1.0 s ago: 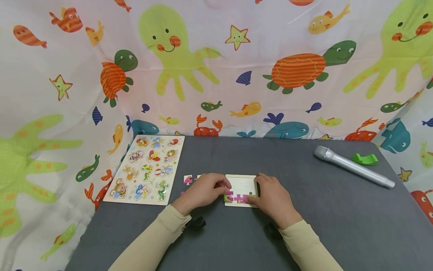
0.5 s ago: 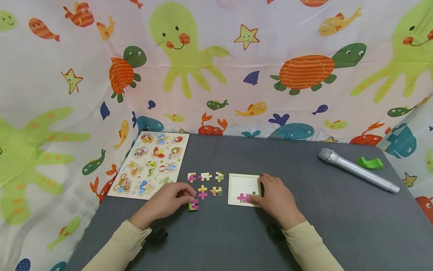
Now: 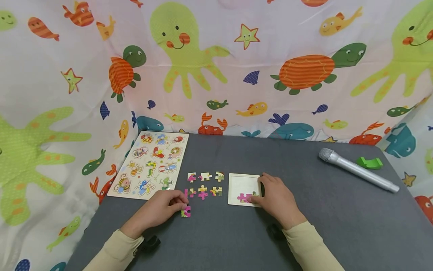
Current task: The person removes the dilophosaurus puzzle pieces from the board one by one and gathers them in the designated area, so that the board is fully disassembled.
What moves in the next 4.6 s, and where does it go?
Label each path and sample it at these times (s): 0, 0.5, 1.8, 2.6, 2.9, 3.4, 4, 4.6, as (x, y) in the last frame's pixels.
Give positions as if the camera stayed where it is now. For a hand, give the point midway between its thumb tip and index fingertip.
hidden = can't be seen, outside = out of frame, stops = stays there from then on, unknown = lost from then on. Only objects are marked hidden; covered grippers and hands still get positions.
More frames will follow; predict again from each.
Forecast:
mostly pink edge jigsaw piece: (242, 198) (242, 198) (248, 199) (248, 199) (248, 198) (246, 197) (226, 200) (203, 206)
left hand: (190, 205) (197, 200) (245, 197) (246, 197) (247, 194) (245, 192) (226, 195) (204, 201)

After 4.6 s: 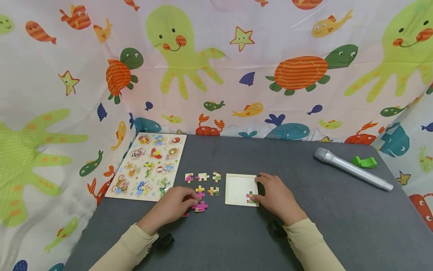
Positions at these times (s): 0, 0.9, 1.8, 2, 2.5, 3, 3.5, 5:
left hand: (201, 201) (209, 201) (254, 196) (253, 197) (253, 197) (253, 192) (253, 191) unknown

